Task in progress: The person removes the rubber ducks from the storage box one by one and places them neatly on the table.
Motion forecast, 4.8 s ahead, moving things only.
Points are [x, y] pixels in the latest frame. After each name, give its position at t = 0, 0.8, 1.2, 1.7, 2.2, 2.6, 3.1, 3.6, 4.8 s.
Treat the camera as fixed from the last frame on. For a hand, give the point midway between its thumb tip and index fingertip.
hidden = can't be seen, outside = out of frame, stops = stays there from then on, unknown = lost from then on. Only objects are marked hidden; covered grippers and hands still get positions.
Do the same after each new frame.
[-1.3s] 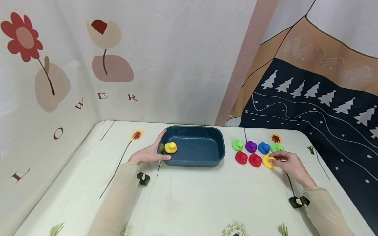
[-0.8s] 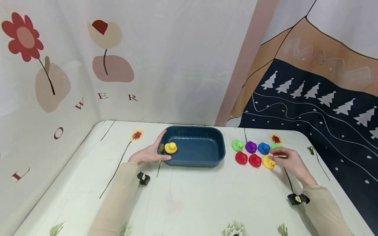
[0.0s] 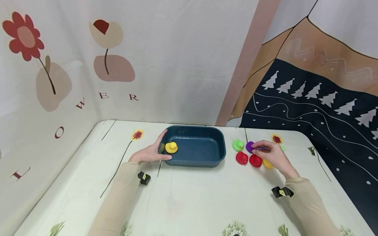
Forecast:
right hand: [248, 149] [222, 143] [211, 137] [197, 131] [185, 129] [179, 126] [171, 137] [167, 143] [167, 144]

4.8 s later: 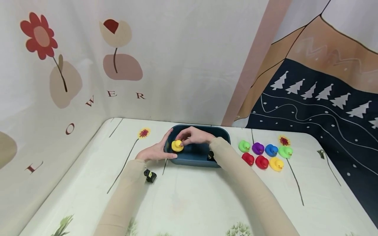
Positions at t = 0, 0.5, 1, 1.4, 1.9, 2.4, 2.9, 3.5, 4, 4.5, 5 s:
yellow rubber duck: [177, 146] [182, 136] [189, 132] [198, 127] [213, 130] [226, 134] [241, 139] [257, 147] [268, 151] [282, 154] [290, 159]
right hand: [173, 143] [178, 134] [184, 129] [195, 125] [211, 127] [225, 131] [239, 136] [255, 144] [266, 148] [281, 151] [290, 157]

